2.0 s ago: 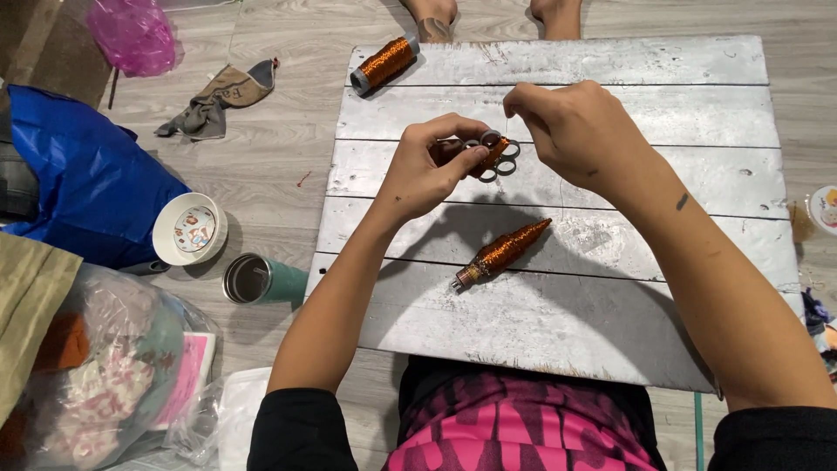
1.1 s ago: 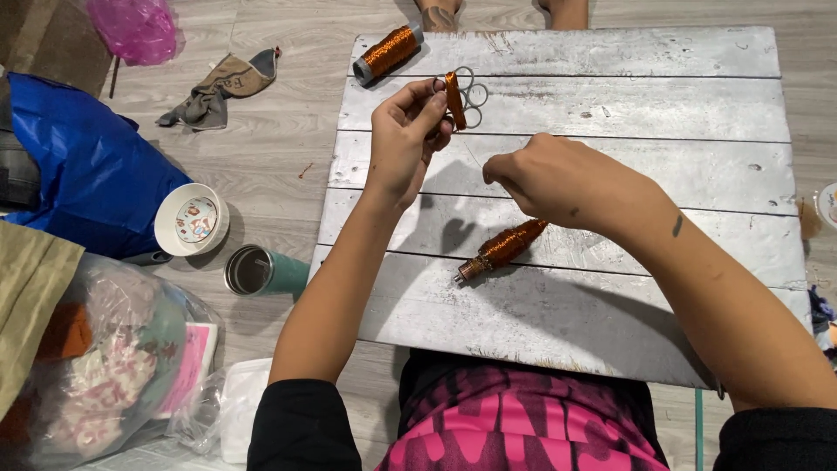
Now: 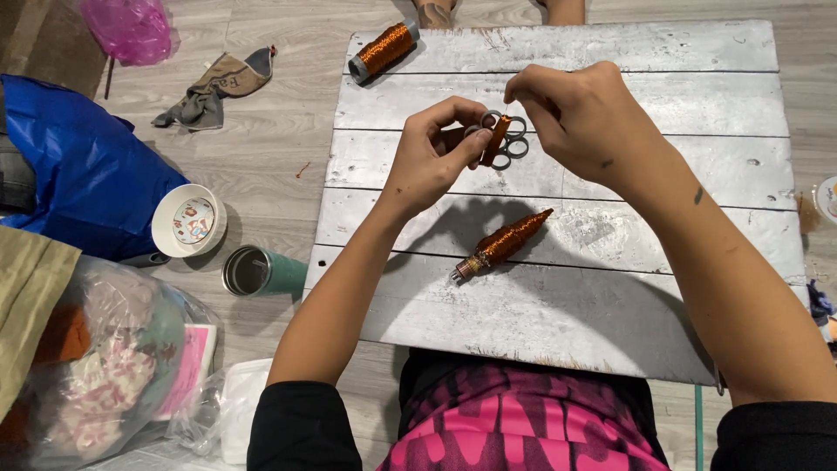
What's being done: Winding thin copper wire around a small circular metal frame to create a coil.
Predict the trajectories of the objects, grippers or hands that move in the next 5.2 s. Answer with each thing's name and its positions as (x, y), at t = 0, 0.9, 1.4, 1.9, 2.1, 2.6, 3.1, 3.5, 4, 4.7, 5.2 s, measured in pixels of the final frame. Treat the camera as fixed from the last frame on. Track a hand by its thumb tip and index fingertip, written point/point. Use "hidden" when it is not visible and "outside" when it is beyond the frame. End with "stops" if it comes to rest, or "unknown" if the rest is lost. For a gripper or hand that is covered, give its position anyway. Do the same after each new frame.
flower-shaped metal ring frame wound with copper wire: (498, 139) (489, 135) (488, 133) (482, 114) (478, 107) (447, 82) (470, 100) (473, 102) (485, 124) (495, 140) (483, 114)
left hand: (489, 140)/(492, 124) (497, 158)/(488, 120) (498, 161)/(483, 124) (489, 138)/(480, 98) (488, 137)/(478, 90) (457, 105)/(437, 77) (473, 125)/(456, 85) (465, 112)/(468, 90) (477, 127)/(483, 114) (485, 145)/(490, 134) (465, 115)/(474, 102)
right hand: (530, 96)/(514, 100) (524, 103)/(512, 104) (519, 112)/(504, 116) (516, 110)/(501, 115) (513, 117)/(495, 114) (488, 152)/(476, 152) (498, 145)/(487, 141) (510, 123)/(507, 108) (523, 116)/(523, 102) (519, 112)/(517, 106) (485, 142)/(478, 157)

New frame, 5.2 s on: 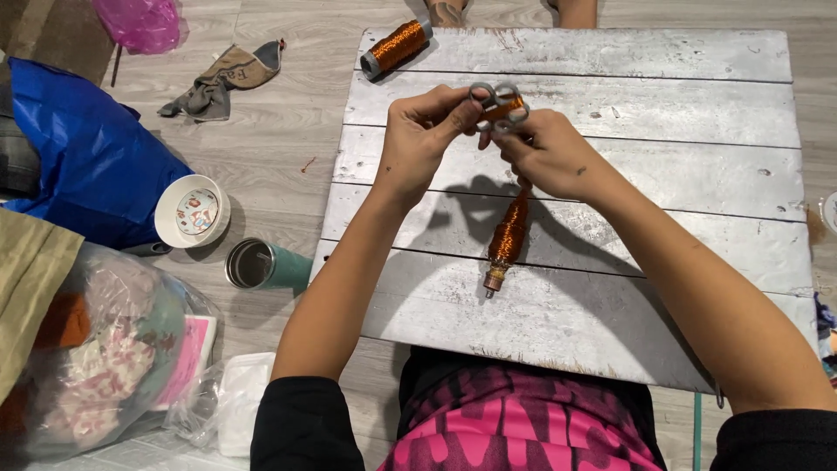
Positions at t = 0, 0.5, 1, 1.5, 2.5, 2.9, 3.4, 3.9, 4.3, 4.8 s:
flower-shaped metal ring frame wound with copper wire: (498, 109) (477, 87) (493, 114) (494, 132) (493, 111) (481, 95) (508, 127) (517, 140) (486, 95) (508, 128)
tapered bobbin of copper wire: (507, 239) (507, 239) (484, 229) (459, 206) (454, 173) stops
left hand: (480, 110)/(490, 97) (463, 93)/(465, 78) (482, 113)/(484, 102) (489, 130)/(491, 121) (478, 109)/(487, 100) (468, 99)/(471, 85) (497, 123)/(499, 111) (502, 136)/(508, 122) (465, 98)/(474, 87) (494, 120)/(497, 103)
right hand: (497, 138)/(490, 153) (491, 155)/(481, 168) (509, 147)/(497, 149) (525, 120)/(516, 122) (503, 152)/(489, 154) (495, 158)/(486, 161) (532, 108)/(527, 104) (526, 107)/(517, 111) (490, 169)/(483, 177) (531, 135)/(545, 145)

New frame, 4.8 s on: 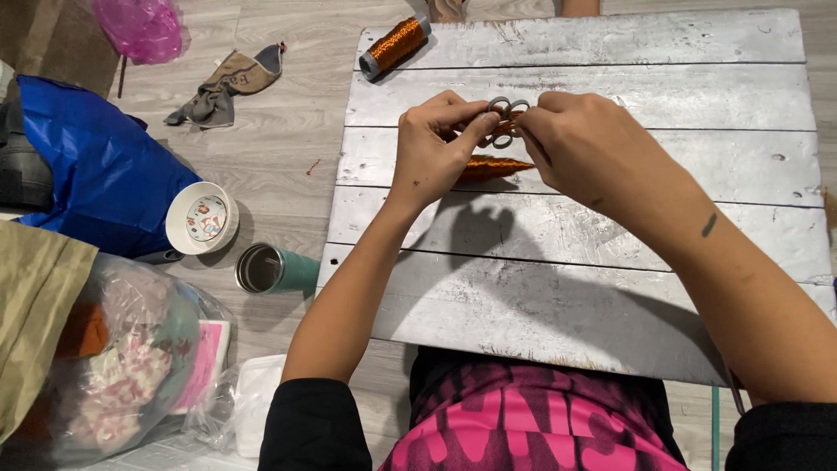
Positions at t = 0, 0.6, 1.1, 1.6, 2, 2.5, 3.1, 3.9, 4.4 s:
flower-shaped metal ring frame wound with copper wire: (505, 123) (515, 135) (527, 141) (509, 116) (504, 112) (496, 101) (501, 110) (502, 105) (507, 117)
tapered bobbin of copper wire: (483, 167) (513, 116) (572, 87) stops
left hand: (490, 115)/(493, 98) (509, 135)/(513, 123) (514, 141)/(519, 126) (489, 110)/(492, 91) (489, 111)/(495, 99) (476, 104)/(481, 92) (477, 107)/(479, 89) (480, 102)/(480, 84) (490, 117)/(495, 107)
right hand: (527, 129)/(543, 138) (537, 145)/(545, 139) (554, 88)/(544, 78) (516, 172)/(515, 175) (534, 122)/(525, 118) (507, 192)/(496, 185) (524, 141)/(521, 143) (518, 159)/(503, 155) (525, 43)/(511, 50)

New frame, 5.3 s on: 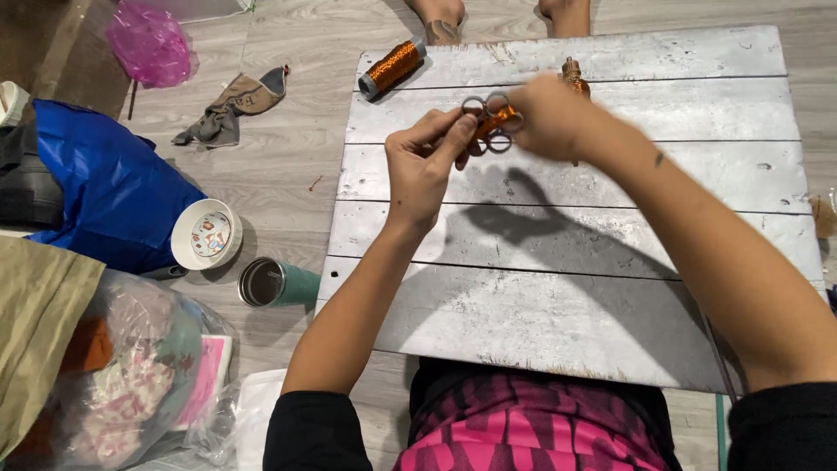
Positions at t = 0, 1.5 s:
flower-shaped metal ring frame wound with copper wire: (490, 123) (493, 143)
left hand: (471, 126)/(478, 116) (487, 137)/(489, 126)

